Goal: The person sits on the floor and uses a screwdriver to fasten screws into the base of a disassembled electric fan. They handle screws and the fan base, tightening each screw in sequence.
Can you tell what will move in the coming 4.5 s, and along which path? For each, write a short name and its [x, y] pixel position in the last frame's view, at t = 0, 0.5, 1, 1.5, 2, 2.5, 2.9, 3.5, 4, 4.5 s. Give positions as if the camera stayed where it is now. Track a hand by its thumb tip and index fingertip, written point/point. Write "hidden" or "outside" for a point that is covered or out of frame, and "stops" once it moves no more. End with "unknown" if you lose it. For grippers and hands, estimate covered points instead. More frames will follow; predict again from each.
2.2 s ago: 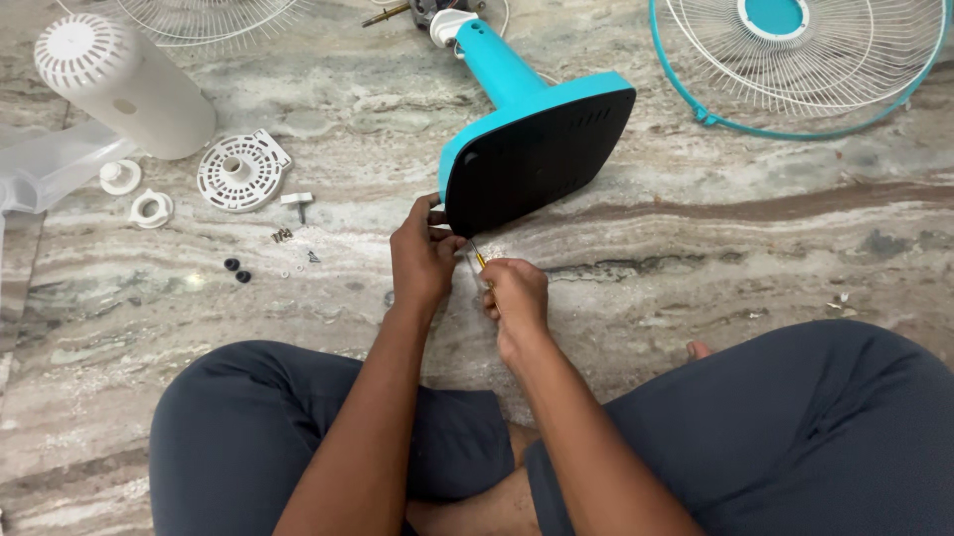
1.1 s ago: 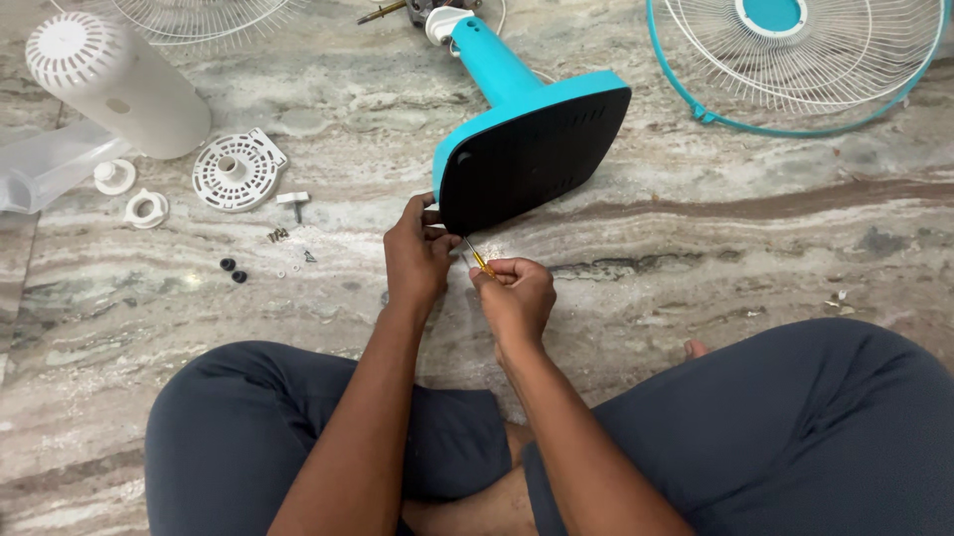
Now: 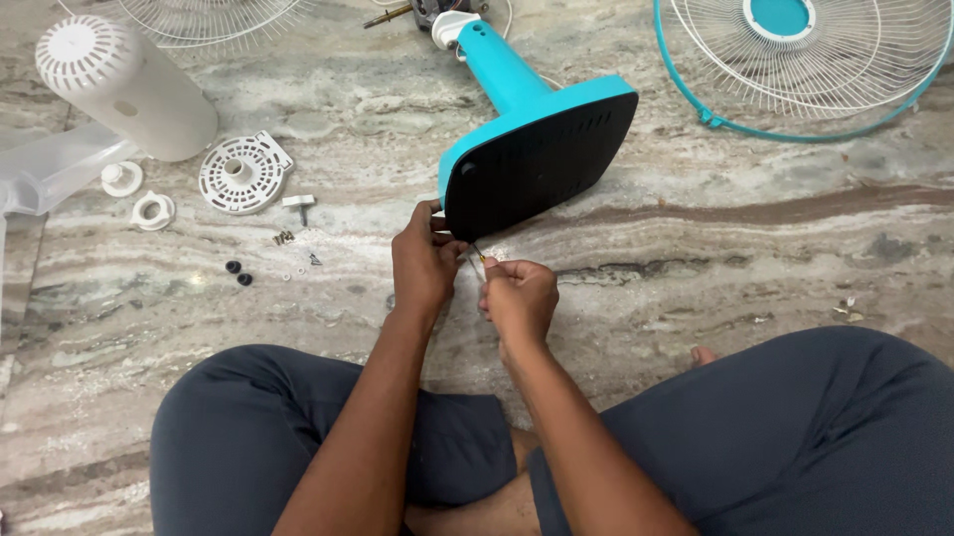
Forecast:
yellow-handled screwdriver: [484, 259] [484, 263] [484, 272] [482, 267] [482, 264] [503, 261] [493, 260] [458, 277] [460, 280] [449, 283]
turquoise fan stand with black base and motor: [537, 147] [536, 147] [538, 150] [538, 150] [538, 150] [535, 149] [508, 158] [475, 168] [483, 170] [483, 170]
left hand: [455, 243]/[449, 205] [454, 242]/[446, 202] [456, 244]/[449, 205] [455, 245]/[448, 205] [456, 244]/[447, 209] [472, 250]/[451, 193] [421, 240]/[417, 194] [406, 251]/[373, 201] [311, 253]/[301, 246] [258, 258]/[248, 251]
right hand: [486, 260]/[486, 275] [484, 269]/[488, 267] [490, 267]/[481, 276] [473, 276]/[484, 272] [484, 264]/[480, 276] [506, 262]/[502, 272] [493, 263]/[494, 280] [461, 284]/[465, 293] [460, 283]/[465, 291] [456, 293]/[458, 290]

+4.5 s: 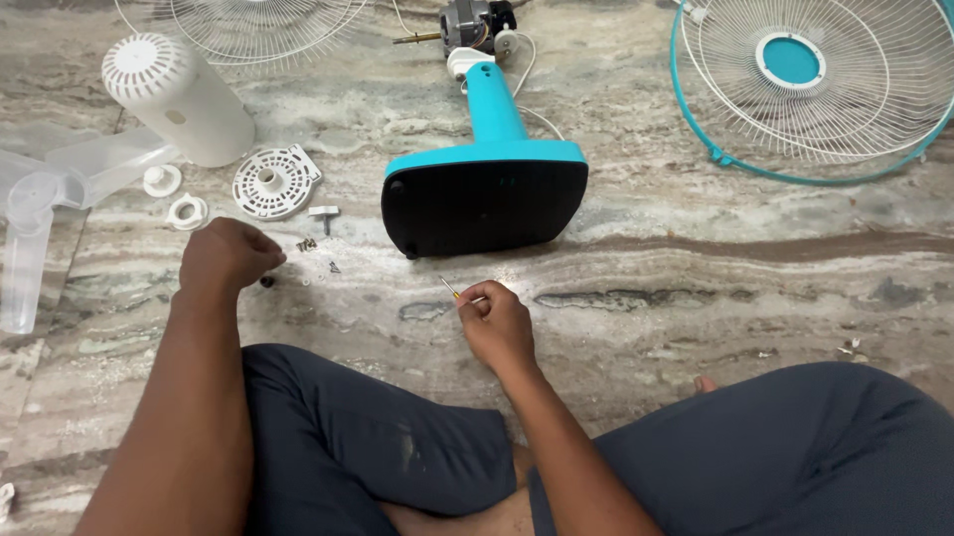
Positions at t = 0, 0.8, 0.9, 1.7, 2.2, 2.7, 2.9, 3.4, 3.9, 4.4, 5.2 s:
yellow-handled screwdriver: [456, 295] [450, 298] [451, 297] [453, 297] [451, 298] [451, 299] [450, 283] [477, 291] [475, 287] [475, 290] [486, 289]
left hand: [278, 262]/[270, 255] [293, 244]/[289, 239] [303, 243]/[304, 240] [332, 259]/[325, 256] [333, 259]/[320, 258] [338, 256]/[326, 256] [393, 272]/[392, 271] [429, 295]/[433, 299] [310, 269]/[303, 264] [322, 276]/[313, 271] [359, 268]/[349, 268]
right hand: [462, 305]/[464, 302] [455, 308]/[455, 307] [455, 308]/[455, 307] [456, 304]/[457, 304] [455, 306]/[455, 306] [455, 307]/[454, 307] [446, 291]/[443, 296] [438, 302]/[440, 294] [447, 300]/[442, 291] [470, 308]/[473, 306] [474, 304]/[482, 302]

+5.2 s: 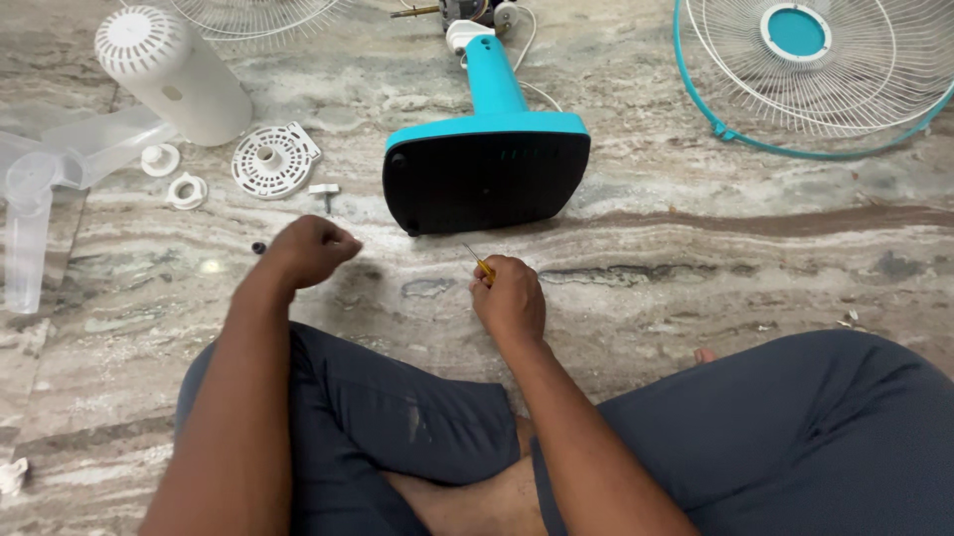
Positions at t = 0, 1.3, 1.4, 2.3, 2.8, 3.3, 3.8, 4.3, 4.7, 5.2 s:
yellow-handled screwdriver: [484, 268] [542, 227] [544, 225] [533, 228] [533, 230] [535, 228] [536, 226] [538, 222] [532, 226] [527, 229]
small black rubber foot: hidden [463, 247] [462, 247] [488, 245] [488, 243] [490, 238] [489, 238] [489, 238] [489, 239] hidden
left hand: [358, 248]/[348, 249] [500, 250]/[500, 240] [491, 253]/[491, 232] [497, 257]/[499, 233] [498, 256]/[495, 240] [495, 246]/[492, 229] stops
right hand: [473, 283]/[481, 280] [512, 237]/[509, 242] [515, 235]/[511, 239] [498, 242]/[500, 243] [496, 243]/[498, 244] [498, 243]/[498, 239] [496, 240]/[499, 237] [497, 240]/[502, 239] [492, 241]/[493, 238] [495, 245]/[491, 239]

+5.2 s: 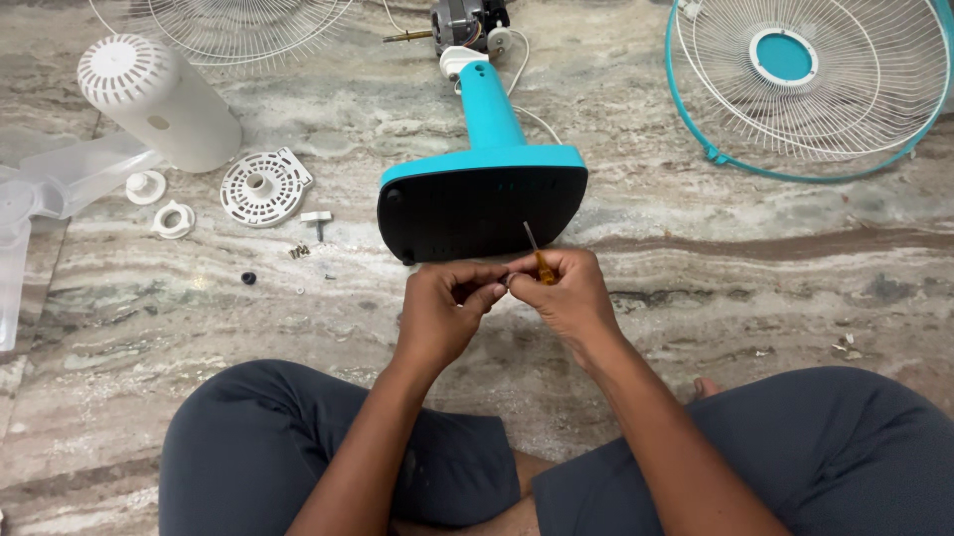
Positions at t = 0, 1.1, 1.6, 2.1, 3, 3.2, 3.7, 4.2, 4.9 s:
yellow-handled screwdriver: [541, 264] [575, 253] [550, 272] [540, 276] [540, 279] stops
small metal screw: hidden [518, 227] [498, 258] [490, 260] [490, 264] stops
left hand: [504, 286]/[506, 266] [485, 268]/[487, 243] [484, 266]/[481, 243] [486, 268]/[482, 247] [482, 268]/[479, 249] [480, 269]/[481, 250] stops
right hand: [509, 280]/[504, 273] [548, 237]/[530, 230] [529, 270]/[522, 261] [518, 276]/[515, 264] [516, 279]/[514, 267] [514, 279]/[514, 268] [512, 282]/[507, 271] [519, 281]/[516, 273] [521, 281]/[516, 270]

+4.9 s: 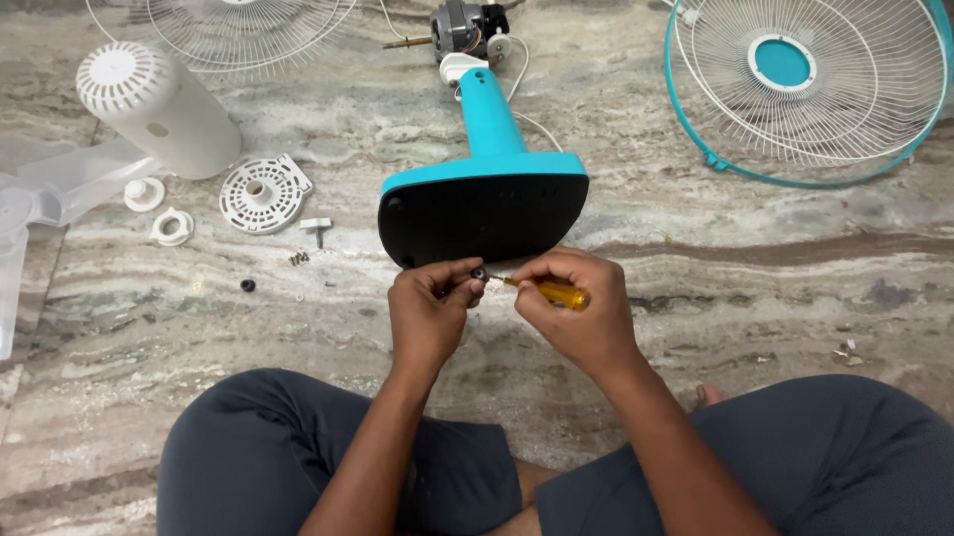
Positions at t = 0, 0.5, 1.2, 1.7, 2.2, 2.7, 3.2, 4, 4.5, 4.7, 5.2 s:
yellow-handled screwdriver: [546, 290] [542, 293] [542, 292] [580, 290] [492, 312] [498, 306] [535, 271] [529, 274] [527, 273] [530, 273] [535, 278]
small metal screw: [490, 277] [489, 278] [491, 276] [541, 310] [520, 295] [501, 281] [483, 269] hidden hidden hidden hidden
left hand: [477, 279]/[478, 258] [481, 279]/[481, 258] [480, 279]/[480, 259] [486, 276]/[484, 261] [463, 261]/[455, 269] [466, 269]/[467, 274] [467, 267]/[473, 267] [481, 278]/[477, 272] [481, 276]/[484, 273] [485, 281]/[485, 277] [487, 284]/[492, 291]
right hand: [523, 288]/[518, 276] [519, 290]/[513, 281] [518, 290]/[515, 278] [574, 262]/[561, 277] [498, 323]/[483, 302] [506, 321]/[501, 307] [486, 275]/[491, 268] [480, 284]/[486, 279] [483, 285]/[488, 268] [486, 285]/[493, 276] [491, 295]/[500, 285]

